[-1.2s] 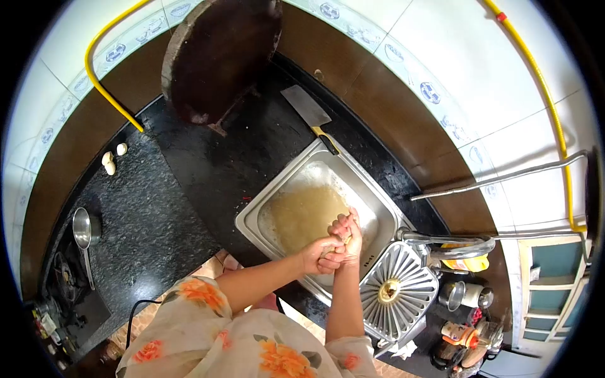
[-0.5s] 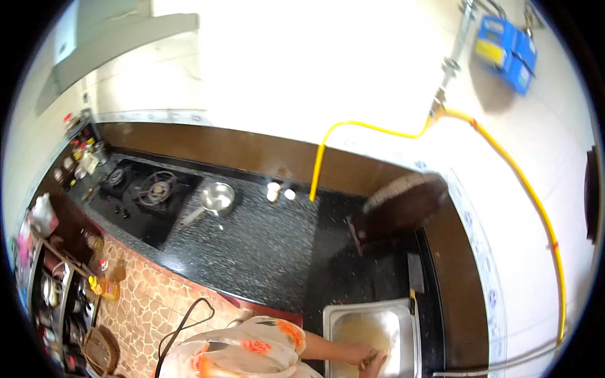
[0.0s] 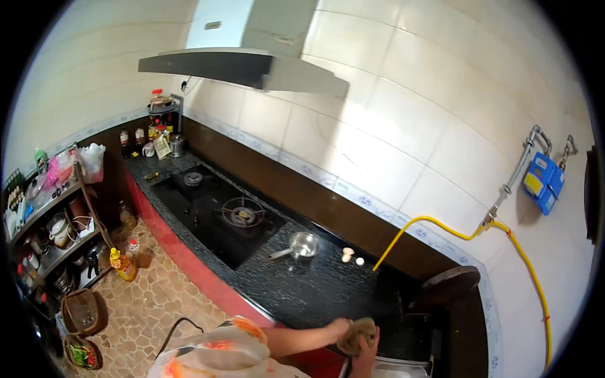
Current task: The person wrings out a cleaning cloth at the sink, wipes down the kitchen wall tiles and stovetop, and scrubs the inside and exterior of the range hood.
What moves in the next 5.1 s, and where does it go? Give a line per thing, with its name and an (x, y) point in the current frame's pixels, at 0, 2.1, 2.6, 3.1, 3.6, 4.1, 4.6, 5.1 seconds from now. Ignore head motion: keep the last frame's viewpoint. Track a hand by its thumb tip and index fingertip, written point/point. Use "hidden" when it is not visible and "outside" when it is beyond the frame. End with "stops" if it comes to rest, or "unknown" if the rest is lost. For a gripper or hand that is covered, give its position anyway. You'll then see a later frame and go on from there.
yellow cleaning cloth: (357, 335) (181, 152) (196, 145) (199, 136) (215, 130) (223, 121) (234, 161) (215, 128)
left hand: (357, 323)/(359, 328) (191, 139)/(192, 142) (205, 135)/(212, 132) (204, 127)/(207, 122) (215, 118)/(226, 118) (222, 109)/(229, 107) (223, 111)/(227, 114) (213, 109)/(223, 107)
right hand: (362, 337)/(375, 328) (197, 122)/(197, 124) (202, 133)/(208, 134) (200, 123)/(209, 128) (212, 120)/(224, 121) (231, 129)/(249, 137) (237, 150)/(245, 153) (224, 113)/(231, 114)

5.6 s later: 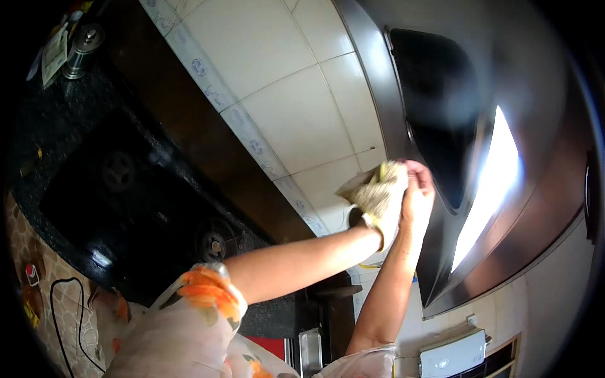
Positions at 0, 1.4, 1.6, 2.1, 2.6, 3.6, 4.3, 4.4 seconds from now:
yellow cleaning cloth: (378, 197) (444, 174) (438, 202) (412, 144) (427, 110) (428, 142) (451, 129) (451, 133)
left hand: (408, 183)/(408, 178) (463, 192)/(463, 184) (456, 205)/(458, 200) (446, 153)/(449, 147) (456, 135)/(454, 124) (441, 155)/(450, 144) (473, 113)/(481, 126) (470, 110)/(484, 130)
right hand: (411, 169)/(411, 164) (433, 214)/(431, 200) (426, 228)/(423, 215) (411, 213)/(410, 200) (433, 198)/(432, 184) (429, 164)/(424, 154) (459, 184)/(458, 166) (451, 188)/(450, 171)

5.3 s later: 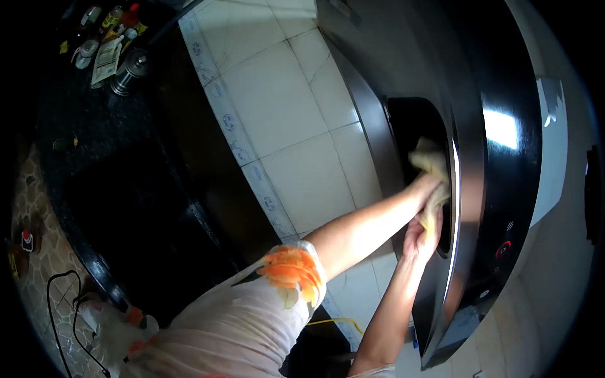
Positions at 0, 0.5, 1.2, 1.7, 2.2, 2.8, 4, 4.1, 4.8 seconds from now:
yellow cleaning cloth: (433, 175) (438, 201) (436, 213) (426, 181) (433, 230) (416, 252) (299, 259) (311, 249) (419, 154)
left hand: (451, 165)/(458, 180) (459, 191)/(465, 201) (458, 210)/(462, 217) (466, 192)/(471, 196) (461, 228)/(465, 231) (458, 230)/(461, 230) (311, 227)/(315, 231) (313, 221)/(316, 220) (406, 156)/(408, 143)
right hand: (437, 212)/(436, 200) (441, 229)/(441, 219) (435, 239)/(436, 229) (424, 225)/(427, 219) (420, 231)/(421, 226) (422, 227)/(422, 221) (326, 270)/(318, 244) (341, 255)/(331, 230) (413, 151)/(413, 152)

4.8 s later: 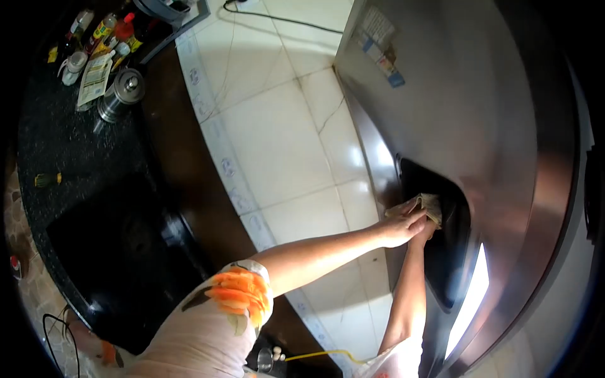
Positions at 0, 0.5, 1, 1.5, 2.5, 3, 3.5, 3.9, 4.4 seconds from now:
yellow cleaning cloth: (425, 209) (408, 191) (412, 206) (408, 204) (398, 226) (389, 203) (398, 209) stops
left hand: (421, 226)/(422, 209) (374, 231)/(370, 232) (347, 251)/(339, 253) (334, 264)/(328, 269) (350, 275)/(340, 282) (349, 243)/(337, 244) (376, 207)/(376, 195) (357, 210)/(353, 204) (338, 228)/(329, 222)
right hand: (420, 207)/(419, 206) (421, 182)/(427, 182) (422, 204)/(426, 200) (424, 196)/(428, 197) (421, 222)/(421, 220) (408, 175)/(410, 176) (410, 188)/(411, 189) (404, 195)/(406, 193) (391, 205)/(393, 200)

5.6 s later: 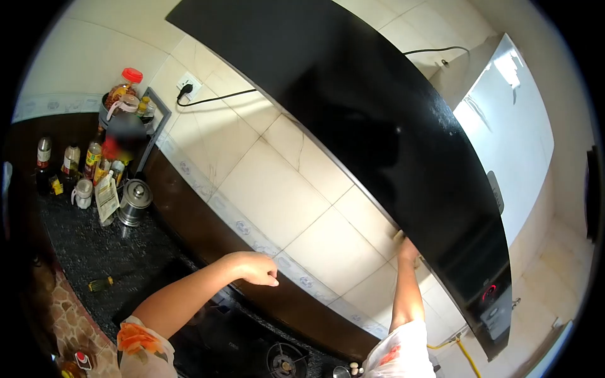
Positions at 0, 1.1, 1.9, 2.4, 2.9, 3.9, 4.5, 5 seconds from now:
yellow cleaning cloth: (401, 240) (325, 337) (417, 247) (428, 227) (438, 234) (457, 265) (405, 200) (329, 272)
left hand: (278, 286)/(274, 278) (288, 322)/(311, 317) (418, 239)/(423, 242) (430, 238)/(433, 230) (436, 242)/(441, 234) (458, 268)/(463, 266) (395, 195)/(399, 202) (318, 262)/(335, 252)
right hand: (411, 231)/(412, 230) (344, 330)/(342, 317) (422, 296)/(427, 280) (405, 355)/(404, 341) (399, 363)/(398, 350) (440, 293)/(450, 279) (393, 247)/(402, 225) (368, 284)/(355, 279)

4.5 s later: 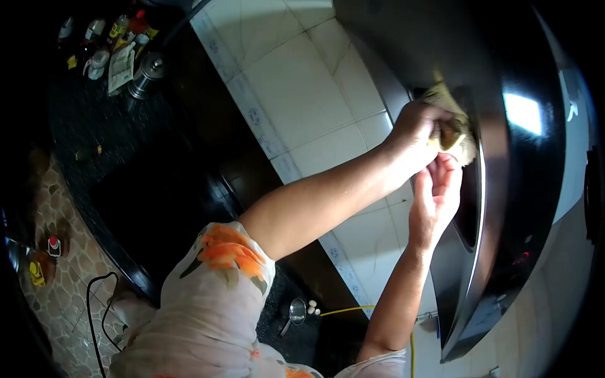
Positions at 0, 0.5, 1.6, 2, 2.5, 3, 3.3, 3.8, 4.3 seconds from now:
yellow cleaning cloth: (451, 121) (340, 168) (401, 120) (389, 114) (425, 176) (466, 170) (457, 186) (458, 182) (447, 163)
left hand: (441, 111)/(445, 120) (332, 150)/(353, 149) (271, 207)/(275, 212) (277, 182)/(280, 191) (316, 177)/(318, 190) (295, 200)/(297, 212) (297, 205)/(299, 217) (284, 207)/(287, 219) (415, 165)/(408, 160)
right hand: (420, 169)/(437, 150) (373, 208)/(360, 198) (425, 113)/(424, 111) (414, 107)/(416, 106) (440, 175)/(443, 171) (484, 187)/(483, 180) (486, 179)/(483, 165) (472, 167)/(475, 161) (453, 152)/(454, 147)

